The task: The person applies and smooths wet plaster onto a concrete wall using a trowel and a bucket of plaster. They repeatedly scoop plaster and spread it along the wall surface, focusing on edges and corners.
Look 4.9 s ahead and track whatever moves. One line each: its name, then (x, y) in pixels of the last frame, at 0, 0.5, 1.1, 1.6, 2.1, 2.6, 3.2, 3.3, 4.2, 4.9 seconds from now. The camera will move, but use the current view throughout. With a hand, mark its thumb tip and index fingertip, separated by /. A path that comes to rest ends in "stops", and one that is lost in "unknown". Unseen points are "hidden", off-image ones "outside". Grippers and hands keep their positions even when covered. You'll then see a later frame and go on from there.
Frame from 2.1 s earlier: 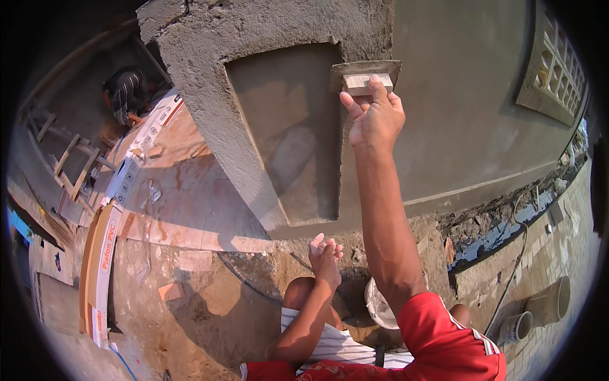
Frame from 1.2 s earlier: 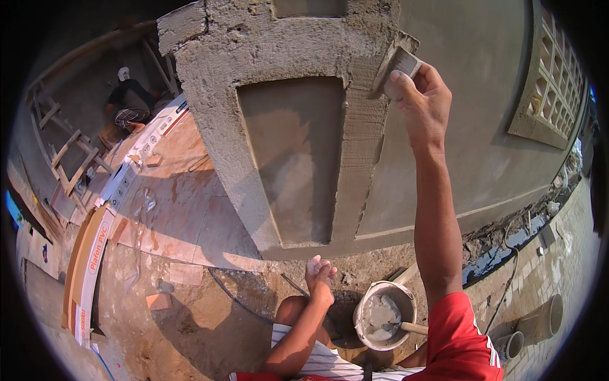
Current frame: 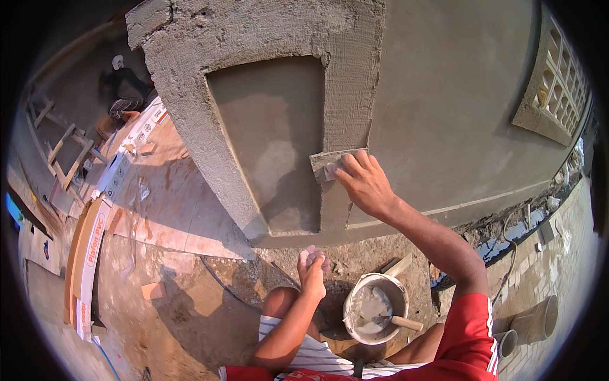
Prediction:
small rectangular plastering float: (335, 165) (396, 122) (367, 175) (372, 206) (357, 220) (355, 221) (356, 215) (356, 209) (374, 149) (408, 37)
right hand: (348, 178)/(334, 167) (405, 126)/(399, 109) (373, 178)/(371, 164) (378, 211)/(376, 200) (362, 226)/(360, 217) (360, 228)/(357, 219) (361, 220)/(358, 211) (363, 215)/(359, 206) (382, 153)/(377, 140) (421, 39)/(410, 29)

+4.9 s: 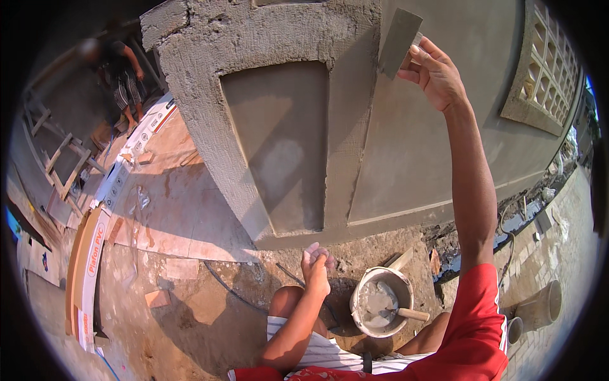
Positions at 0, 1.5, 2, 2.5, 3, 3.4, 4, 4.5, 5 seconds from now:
small rectangular plastering float: (400, 43) (340, 193) (372, 163) (389, 114) (347, 91) (343, 197) (354, 231) (341, 229) (351, 163)
right hand: (411, 44)/(402, 36) (354, 195)/(346, 184) (381, 165)/(375, 154) (399, 120)/(392, 106) (366, 96)/(354, 85) (353, 206)/(343, 197) (354, 235)/(355, 233) (340, 232)/(343, 231) (352, 166)/(355, 167)

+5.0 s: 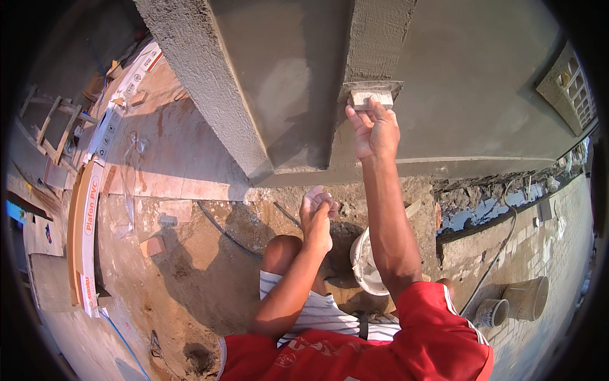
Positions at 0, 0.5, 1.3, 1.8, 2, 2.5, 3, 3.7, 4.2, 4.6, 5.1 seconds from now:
small rectangular plastering float: (371, 95) (368, 165) (365, 130) (437, 93) (397, 132) (372, 157) (368, 159) (376, 135) (392, 95) (410, 54) outside
right hand: (373, 98)/(376, 101) (367, 168)/(369, 164) (364, 137)/(365, 136) (440, 108)/(443, 90) (405, 141)/(407, 123) (378, 165)/(379, 154) (369, 167)/(368, 158) (382, 144)/(382, 130) (401, 103)/(398, 87) (420, 62)/(416, 44) outside

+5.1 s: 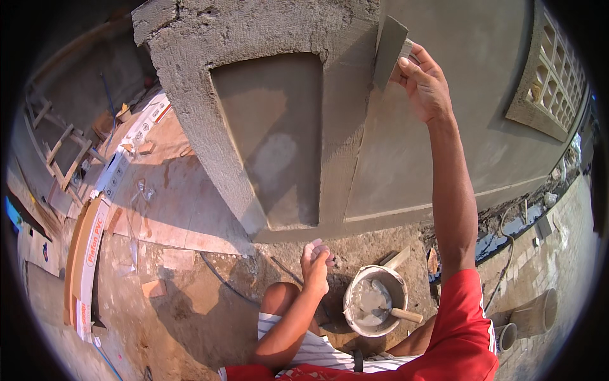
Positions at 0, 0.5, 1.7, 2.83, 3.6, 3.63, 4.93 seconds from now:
small rectangular plastering float: (392, 53) (375, 85) (379, 165) (366, 98) (343, 128) (338, 144) (372, 273)
left hand: (327, 250)/(321, 241) (325, 251)/(319, 240) (323, 252)/(317, 242) (322, 251)/(316, 241) (320, 249)/(314, 241) (320, 249)/(313, 241) (356, 279)/(362, 265)
right hand: (403, 56)/(398, 41) (376, 95)/(388, 84) (388, 170)/(386, 156) (378, 119)/(378, 99) (360, 141)/(352, 127) (356, 162)/(347, 149) (386, 277)/(380, 275)

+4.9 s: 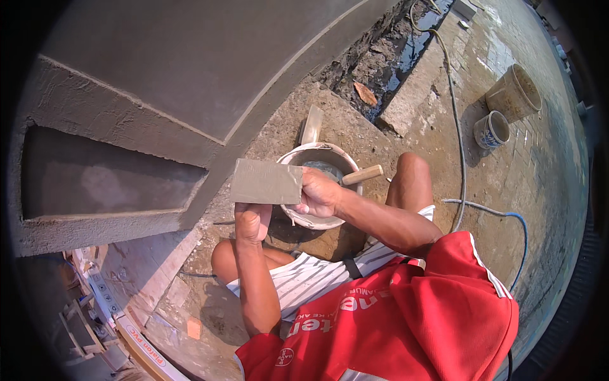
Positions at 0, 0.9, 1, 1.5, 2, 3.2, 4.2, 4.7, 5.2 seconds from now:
small rectangular plastering float: (267, 182) (227, 172) (228, 171) (229, 172) (231, 172) (285, 198) (261, 189) (261, 172) (253, 172)
wooden-handled metal trowel: (344, 180) (332, 174) (331, 173) (321, 186) (332, 195) (312, 166) (356, 169) (330, 182) (330, 182)
left hand: (258, 201)/(253, 181) (226, 187)/(220, 173) (227, 186)/(220, 172) (229, 186)/(220, 172) (231, 185)/(224, 171) (274, 206)/(270, 173) (259, 211)/(245, 177) (263, 192)/(248, 175) (253, 193)/(241, 185)
right hand: (283, 174)/(275, 178) (347, 176)/(348, 173) (342, 172)/(344, 171) (333, 186)/(334, 183) (344, 194)/(343, 190) (318, 184)/(314, 162) (368, 172)/(361, 165) (303, 190)/(296, 183) (262, 182)/(254, 175)

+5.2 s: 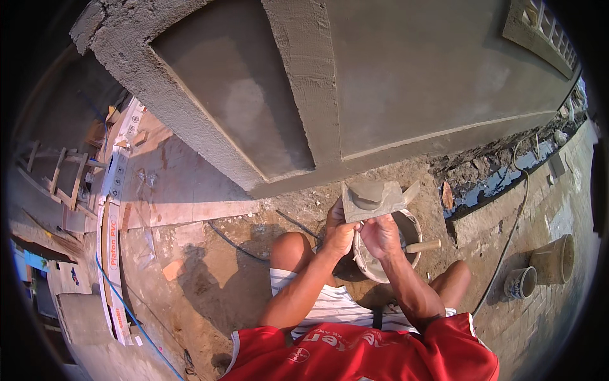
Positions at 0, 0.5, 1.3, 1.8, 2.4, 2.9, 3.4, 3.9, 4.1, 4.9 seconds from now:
small rectangular plastering float: (374, 200) (370, 183) (338, 176) (335, 170) (332, 150) (326, 113) (311, 50) (308, 31) (307, 20) (345, 180)
left hand: (362, 214)/(356, 201) (276, 188)/(252, 168) (259, 65)/(218, 45) (259, 63)/(220, 44) unknown
right hand: (378, 212)/(371, 202) (371, 191)/(367, 180) (340, 180)/(339, 177) (337, 172)/(338, 172) (335, 152)/(337, 156) (333, 113)/(334, 120) (320, 42)/(322, 55) (314, 25)/(322, 38) (313, 13)/(325, 25) (345, 179)/(344, 177)

